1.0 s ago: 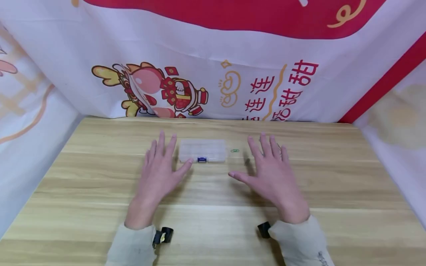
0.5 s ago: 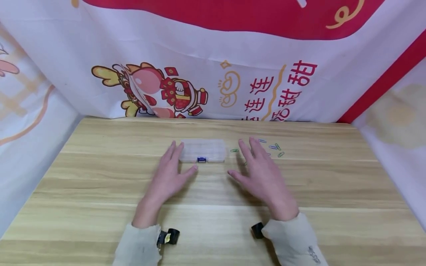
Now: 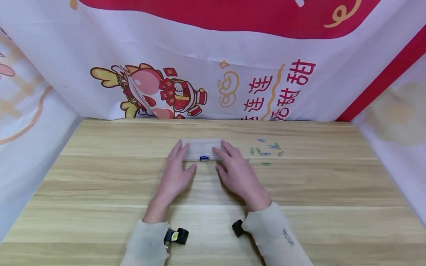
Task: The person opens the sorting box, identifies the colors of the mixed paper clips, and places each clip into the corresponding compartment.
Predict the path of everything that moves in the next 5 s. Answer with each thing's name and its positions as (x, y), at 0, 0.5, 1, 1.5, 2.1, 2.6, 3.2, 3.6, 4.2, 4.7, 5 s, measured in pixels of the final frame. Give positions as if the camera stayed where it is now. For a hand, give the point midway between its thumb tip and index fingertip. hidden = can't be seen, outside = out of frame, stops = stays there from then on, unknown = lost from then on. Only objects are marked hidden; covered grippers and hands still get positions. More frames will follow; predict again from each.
right hand: (212, 157) (217, 155) (217, 156) (213, 157) (211, 159) (209, 168) (218, 155) (219, 155) stops

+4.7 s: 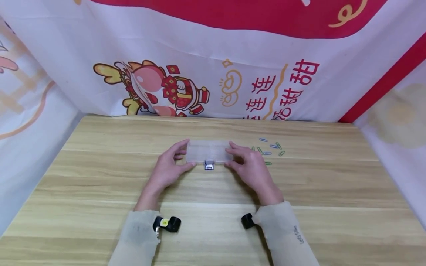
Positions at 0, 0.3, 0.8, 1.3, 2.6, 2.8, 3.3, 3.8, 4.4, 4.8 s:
right hand: (222, 156) (223, 154) (229, 141) (224, 139) (232, 139) (246, 140) (269, 156) (266, 161) stops

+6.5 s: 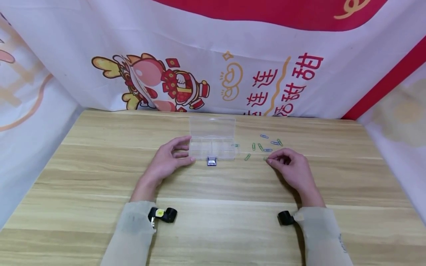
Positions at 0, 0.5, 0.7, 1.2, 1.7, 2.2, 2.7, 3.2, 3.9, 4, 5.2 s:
green paper clip: (266, 159) (267, 149) (261, 148) (240, 150) (229, 151) (228, 151) (228, 152) (228, 153) (228, 155) stops
right hand: (266, 158) (265, 147) (260, 147) (240, 149) (228, 150) (228, 150) (227, 151) (228, 151) (227, 151) (227, 151) (245, 155)

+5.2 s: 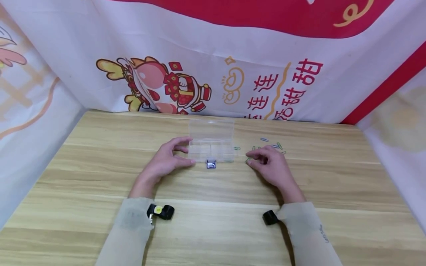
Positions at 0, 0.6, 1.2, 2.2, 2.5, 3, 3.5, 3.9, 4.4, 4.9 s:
green paper clip: (248, 160) (247, 160) (248, 157) (250, 153) (242, 153) (228, 153) stops
right hand: (245, 158) (246, 160) (248, 157) (250, 150) (242, 151) (228, 150) (228, 150) (231, 149) (240, 146) (236, 148)

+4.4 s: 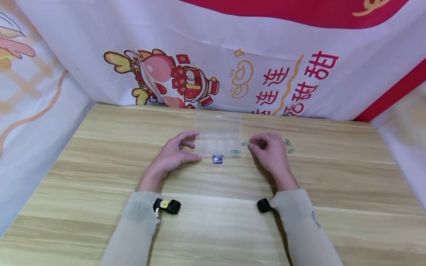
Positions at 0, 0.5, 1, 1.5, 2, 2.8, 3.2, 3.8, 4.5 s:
green paper clip: (244, 144) (244, 145) (247, 142) (250, 137) (247, 138) (237, 145) (236, 148) stops
right hand: (247, 142) (243, 144) (247, 143) (251, 137) (248, 138) (237, 145) stops

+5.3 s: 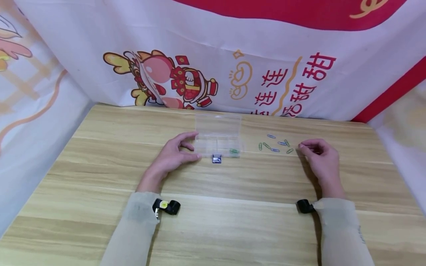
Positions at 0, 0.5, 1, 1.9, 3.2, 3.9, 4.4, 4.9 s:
green paper clip: (290, 151) (289, 150) (289, 151) (292, 146) (265, 144) (244, 148) (236, 148) (235, 149)
right hand: (297, 142) (288, 147) (288, 149) (291, 143) (265, 144) (244, 147) (237, 148) (236, 148)

